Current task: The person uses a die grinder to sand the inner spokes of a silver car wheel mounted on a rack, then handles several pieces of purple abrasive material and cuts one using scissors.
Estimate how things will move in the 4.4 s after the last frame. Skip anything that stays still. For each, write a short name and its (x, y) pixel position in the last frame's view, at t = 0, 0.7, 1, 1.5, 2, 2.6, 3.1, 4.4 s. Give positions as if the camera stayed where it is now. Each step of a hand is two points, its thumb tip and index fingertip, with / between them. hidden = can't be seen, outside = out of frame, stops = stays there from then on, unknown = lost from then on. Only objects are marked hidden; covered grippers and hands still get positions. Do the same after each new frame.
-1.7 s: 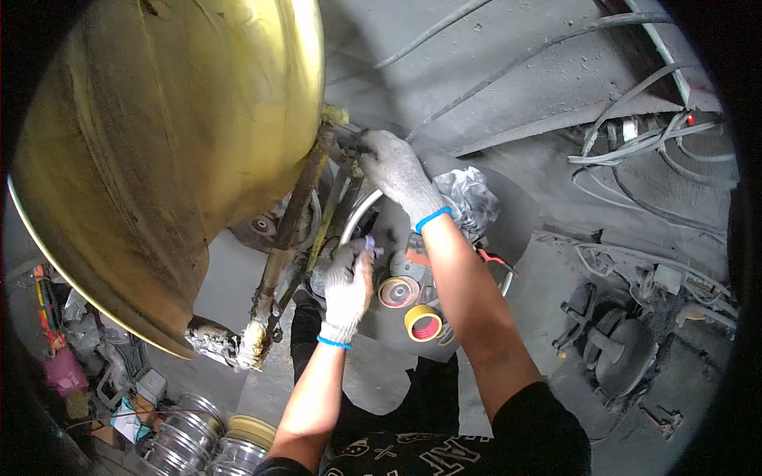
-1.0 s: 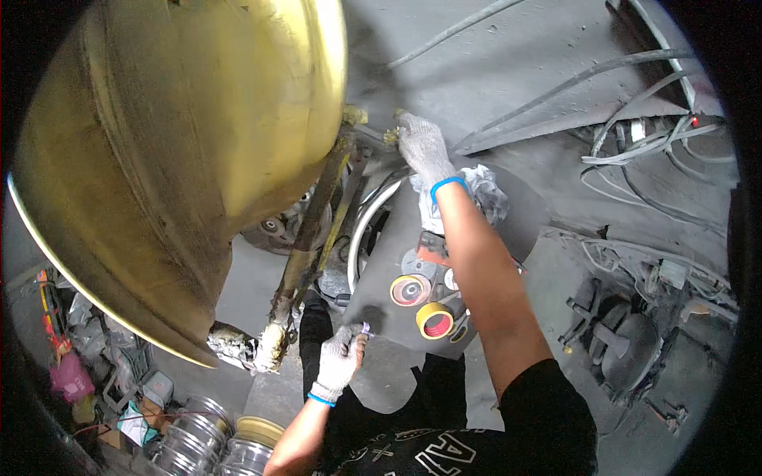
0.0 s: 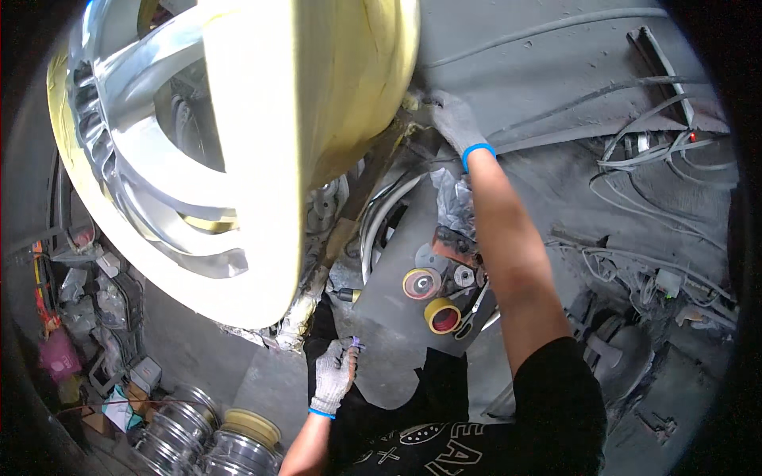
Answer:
silver car wheel with yellow masking tape: (226, 137) (234, 145) (164, 145) (164, 145) (164, 145) hidden hidden hidden
swivelling metal wheel rack: (339, 238) (306, 312) (293, 314) (293, 314) (293, 314) hidden hidden hidden
purple sandpaper piece: (355, 343) (360, 333) (359, 376) (356, 459) (364, 444) (330, 331) (339, 309) (330, 323)
left hand: (353, 350)/(354, 344) (359, 343)/(360, 338) (363, 373)/(368, 360) (357, 466)/(345, 458) (361, 451)/(361, 433) (330, 338)/(329, 323) (320, 319)/(318, 306) (326, 326)/(336, 315)
right hand: (433, 101)/(432, 100) (420, 166)/(426, 173) (377, 382)/(381, 362) (362, 466)/(361, 458) (373, 447)/(374, 443) (334, 334)/(338, 332) (344, 311)/(346, 305) (330, 328)/(334, 318)

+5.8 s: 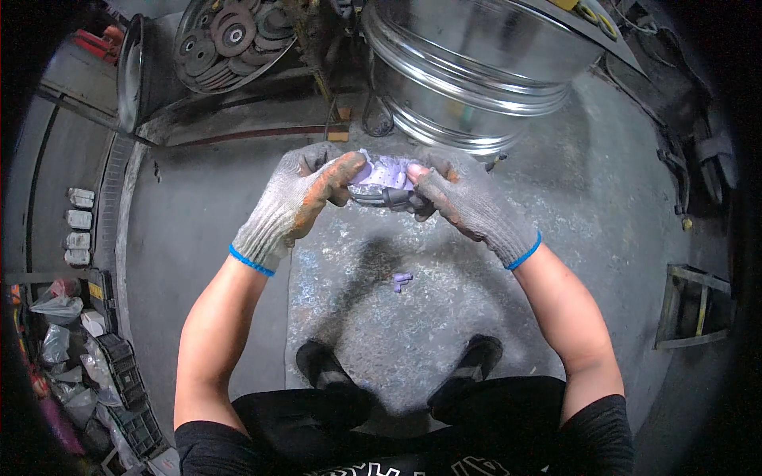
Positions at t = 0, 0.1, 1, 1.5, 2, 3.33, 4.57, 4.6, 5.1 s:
purple sandpaper piece: (385, 174) (385, 176) (367, 142) (385, 142) (398, 145) (395, 172) (386, 179) (384, 178) (374, 167)
left hand: (364, 155)/(352, 180) (367, 157)/(358, 178) (368, 161)/(379, 136) (375, 156)/(377, 154) (379, 161)/(382, 163) (390, 184)/(375, 201) (374, 148)/(370, 156) (372, 147)/(368, 154) (350, 139)/(348, 149)
right hand: (407, 178)/(419, 187) (404, 188)/(415, 188) (389, 180)/(394, 158) (387, 176)/(395, 153) (394, 177)/(402, 152) (420, 167)/(424, 151) (392, 183)/(391, 175) (393, 182)/(393, 176) (389, 201)/(397, 210)

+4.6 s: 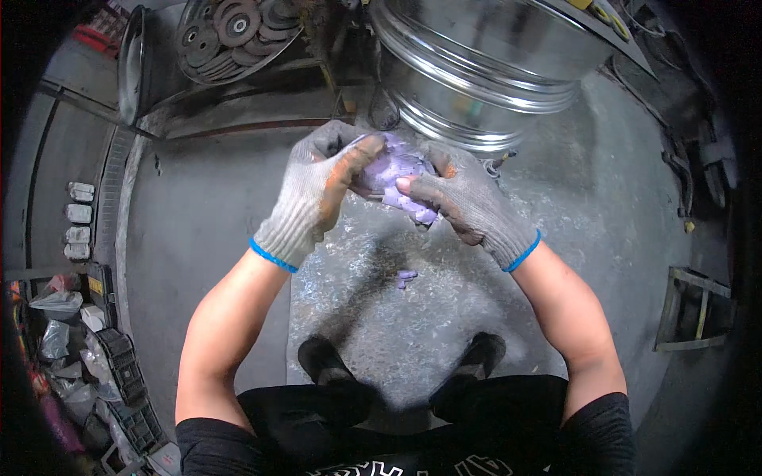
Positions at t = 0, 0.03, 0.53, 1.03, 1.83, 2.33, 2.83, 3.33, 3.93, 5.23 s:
purple sandpaper piece: (395, 176) (393, 175) (381, 160) (371, 161) (369, 191) (355, 236) stops
purple sandpaper piece: (406, 278) (406, 278) (406, 278) (406, 278) (406, 278) (403, 279) (393, 258) (376, 211) (376, 209) (398, 177)
left hand: (379, 144)/(374, 151) (377, 142)/(372, 150) (353, 133)/(351, 144) (360, 147)/(362, 145) (364, 155)/(360, 157) (350, 246)/(328, 229) (337, 213)/(324, 208) (365, 211)/(366, 224) (337, 220)/(340, 221) (382, 190)/(377, 185)
right hand: (396, 180)/(395, 171) (397, 179)/(397, 172) (394, 198)/(401, 207) (393, 184)/(394, 207) (375, 192)/(393, 206) (415, 279)/(416, 272) (403, 258)/(406, 251) (395, 222)/(395, 213) (388, 207)/(393, 195) (390, 196)/(380, 197)

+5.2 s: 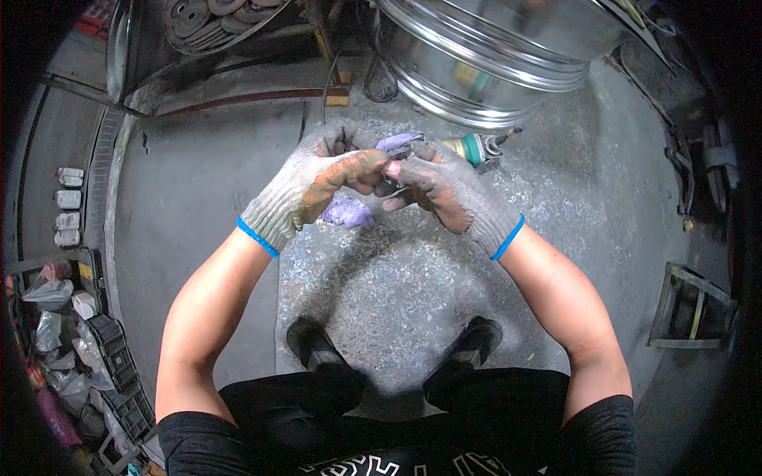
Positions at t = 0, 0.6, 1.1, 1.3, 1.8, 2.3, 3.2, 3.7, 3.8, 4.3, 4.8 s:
purple sandpaper piece: (399, 144) (407, 141) (416, 159) (422, 158) (411, 163) (420, 156) (386, 153) (392, 153) (395, 149) (396, 170) (399, 192)
left hand: (380, 159)/(375, 154) (393, 173)/(381, 145) (376, 172)/(381, 177) (377, 154)/(378, 164) (393, 165)/(386, 167) (390, 165)/(371, 160) (365, 150)/(371, 161) (381, 168)/(368, 148) (378, 159)/(366, 144) (390, 155)/(388, 123) (389, 139)/(383, 125)
right hand: (390, 165)/(377, 167) (399, 152)/(385, 162) (402, 182)/(403, 177) (415, 174)/(413, 166) (410, 179)/(403, 179) (388, 181)/(400, 175) (406, 166)/(401, 151) (419, 148)/(403, 165) (420, 145)/(405, 167) (400, 145)/(399, 132) (394, 156)/(401, 134)

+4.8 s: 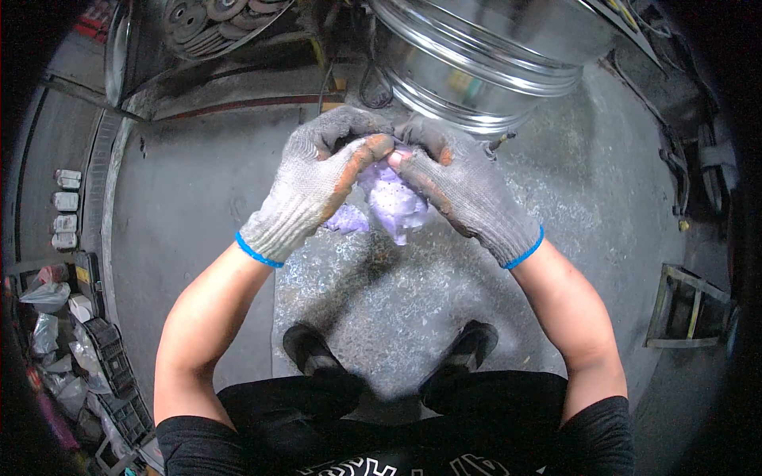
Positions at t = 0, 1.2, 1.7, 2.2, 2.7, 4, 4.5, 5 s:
purple sandpaper piece: (346, 220) (346, 220) (346, 220) (355, 230) (389, 213) (383, 179) (391, 162) (397, 169)
purple sandpaper piece: (394, 198) (358, 133) (384, 178) (396, 202) (395, 183) (405, 208) (414, 196) (415, 196)
left hand: (385, 146)/(379, 131) (331, 87)/(324, 80) (354, 147)/(355, 151) (337, 218)/(329, 207) (375, 179)/(354, 170) (361, 175)/(365, 160) (373, 173)/(369, 128) (373, 172)/(362, 163)
right hand: (389, 163)/(396, 141) (361, 171)/(366, 178) (399, 184)/(407, 186) (412, 201)/(421, 209) (399, 188)/(391, 200) (401, 190)/(407, 190) (410, 173)/(439, 186) (409, 178)/(438, 188)

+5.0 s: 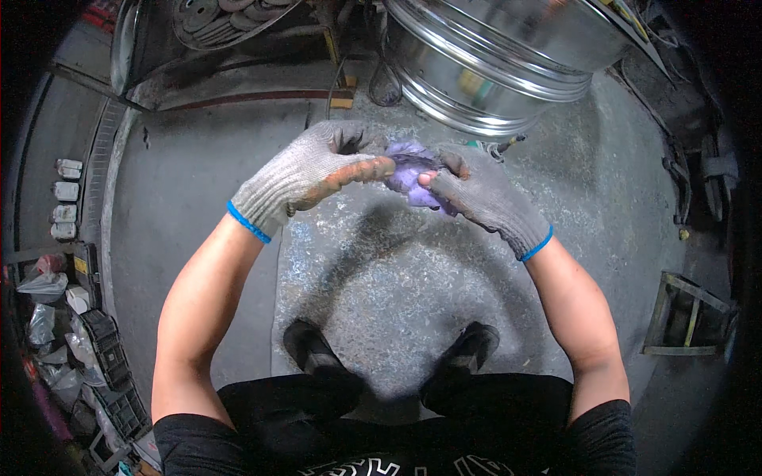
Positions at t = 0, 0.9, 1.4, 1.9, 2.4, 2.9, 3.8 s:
purple sandpaper piece: (410, 167) (397, 159) (398, 160) (405, 166) (411, 186) (415, 193) (439, 169)
purple sandpaper piece: (425, 195) (425, 191) (419, 184) (427, 192) (411, 174) (411, 181) (436, 165)
left hand: (384, 169)/(372, 159) (371, 142)/(351, 131) (370, 150)/(368, 143) (393, 149)/(379, 145) (399, 156)/(390, 122) (386, 160)/(380, 142) (419, 155)/(420, 126)
right hand: (420, 176)/(448, 187) (428, 156)/(417, 144) (414, 161)/(423, 148) (414, 165)/(441, 168) (406, 165)/(430, 164) (416, 166)/(431, 176) (453, 134)/(450, 129)

